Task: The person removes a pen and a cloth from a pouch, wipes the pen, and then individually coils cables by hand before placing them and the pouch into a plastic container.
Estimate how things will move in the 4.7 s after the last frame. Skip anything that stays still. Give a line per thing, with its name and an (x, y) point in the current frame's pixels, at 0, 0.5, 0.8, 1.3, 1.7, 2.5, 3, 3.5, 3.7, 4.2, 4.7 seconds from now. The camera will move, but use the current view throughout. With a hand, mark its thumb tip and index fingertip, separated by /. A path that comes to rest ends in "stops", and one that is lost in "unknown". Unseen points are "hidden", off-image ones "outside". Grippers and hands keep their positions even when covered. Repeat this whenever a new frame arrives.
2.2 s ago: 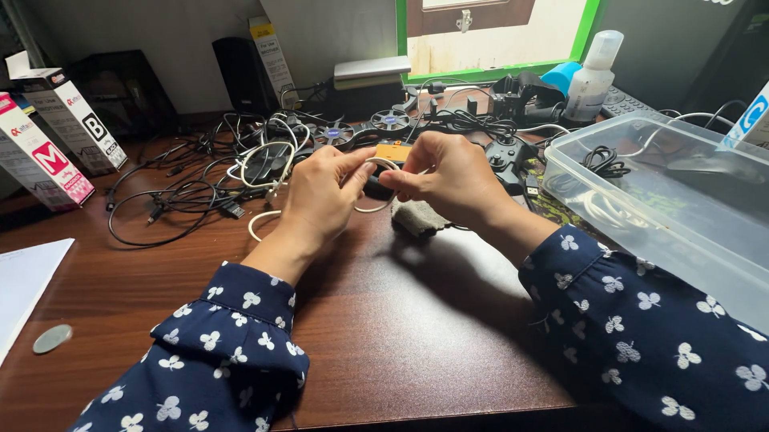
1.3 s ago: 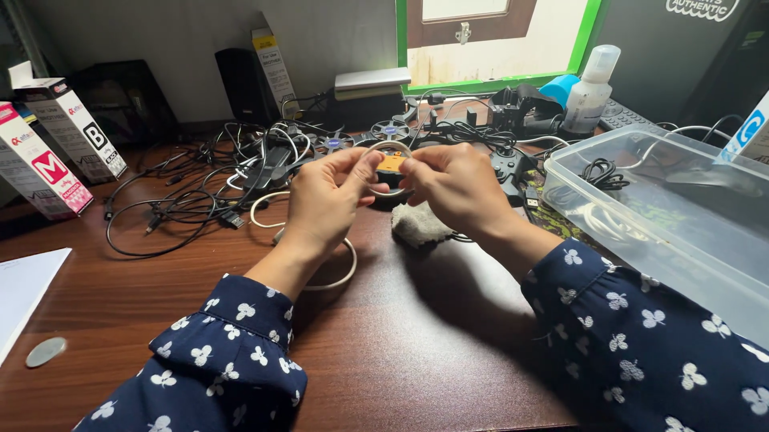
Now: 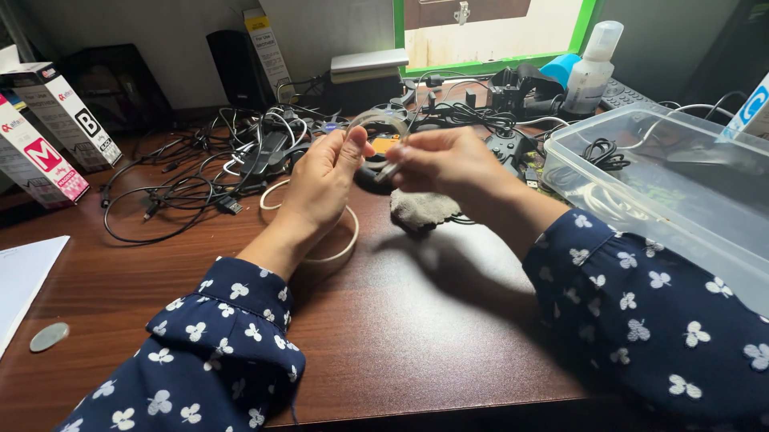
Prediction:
white USB cable: (377, 146) (494, 56) (433, 75) (366, 171) (385, 118) (366, 144) (371, 156) (377, 137) (376, 130) (384, 132) (381, 127)
left hand: (357, 131)/(366, 157) (232, 100)/(242, 103) (213, 100)/(197, 78) (317, 124)/(351, 164) (378, 133)/(368, 141) (340, 127)/(359, 124) (343, 130)/(366, 127) (380, 150)/(377, 110) (373, 142)/(368, 110) (372, 134)/(374, 146) (362, 126)/(381, 133)
right hand: (399, 149)/(388, 153) (504, 75)/(496, 75) (455, 102)/(441, 100) (393, 171)/(387, 179) (409, 131)/(398, 136) (378, 163)/(369, 165) (391, 146)/(380, 150) (407, 135)/(389, 136) (405, 138)/(387, 139) (400, 142)/(390, 147) (395, 148)/(385, 153)

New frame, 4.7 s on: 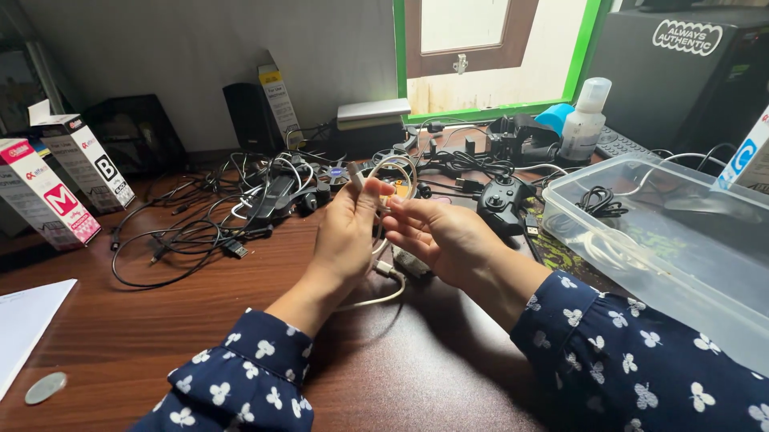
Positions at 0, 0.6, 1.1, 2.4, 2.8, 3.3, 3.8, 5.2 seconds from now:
white USB cable: (389, 182) (380, 200) (309, 175) (384, 224) (387, 226) (384, 231) (386, 247) (358, 182)
left hand: (372, 182)/(388, 187) (355, 181)/(368, 194) (279, 163)/(296, 169) (382, 210)/(384, 217) (379, 216)/(381, 205) (372, 207)/(370, 187) (373, 227)/(369, 213) (321, 160)/(341, 172)
right hand: (402, 202)/(393, 206) (414, 196)/(404, 189) (454, 165)/(447, 173) (414, 188)/(413, 177) (402, 196)/(392, 195) (387, 213)/(380, 197) (384, 227)/(386, 203) (353, 276)/(344, 251)

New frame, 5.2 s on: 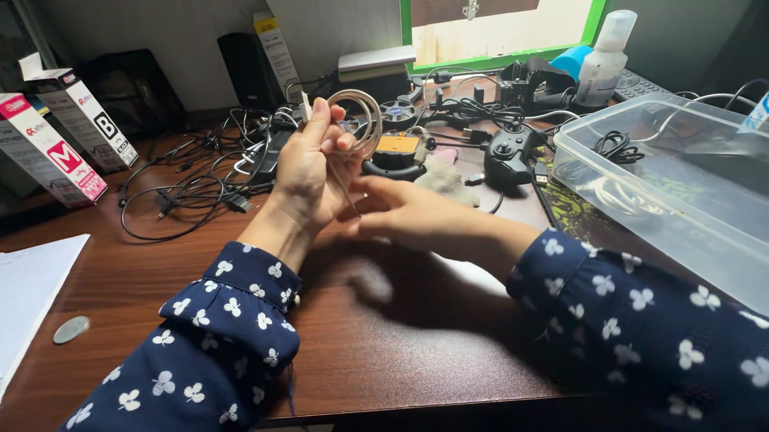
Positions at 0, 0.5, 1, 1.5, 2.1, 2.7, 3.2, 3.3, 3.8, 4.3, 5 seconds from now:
white USB cable: (356, 125) (351, 156) (364, 170) (369, 169) (378, 168) (370, 169) (369, 192) (371, 195) (378, 193) (388, 170) (387, 177)
left hand: (316, 102)/(338, 115) (325, 118)/(340, 141) (351, 133)/(369, 159) (365, 137)/(373, 148) (343, 127)/(361, 121) (338, 111)/(353, 119) (362, 136)/(372, 144) (364, 141)/(376, 147) (371, 137)/(374, 148) (363, 153)/(362, 117) (375, 150)/(385, 137)
right hand: (353, 223)/(343, 199) (388, 174)/(394, 166) (380, 176)/(375, 145) (381, 160)/(380, 138) (402, 139)/(386, 156) (374, 177)/(371, 184) (389, 177)/(386, 165) (385, 166)/(373, 158) (383, 178)/(384, 160) (407, 158)/(408, 143) (400, 164)/(397, 149)

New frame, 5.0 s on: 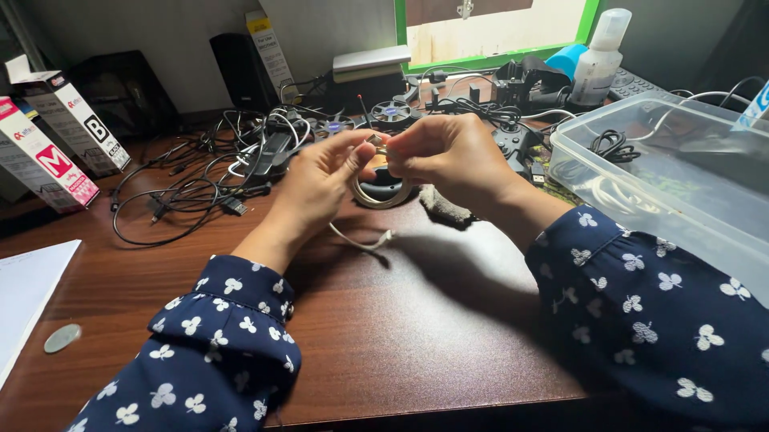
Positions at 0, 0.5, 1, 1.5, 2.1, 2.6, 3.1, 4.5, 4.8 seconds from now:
white USB cable: (382, 178) (371, 170) (317, 140) (359, 162) (380, 199) (373, 165) (377, 183) (392, 178) (384, 170)
left hand: (370, 151)/(380, 137) (350, 130)/(361, 147) (270, 115)/(299, 140) (326, 124)/(345, 154) (373, 153)/(378, 168) (359, 130)/(360, 151) (373, 139)/(368, 158) (363, 145)/(381, 143) (337, 140)/(351, 134)
right hand: (395, 164)/(391, 149) (375, 163)/(381, 134) (393, 212)/(392, 196) (395, 162)/(388, 153) (381, 179)/(386, 159) (410, 117)/(414, 117) (396, 158)/(392, 162) (402, 158)/(402, 130) (397, 155)/(393, 129)

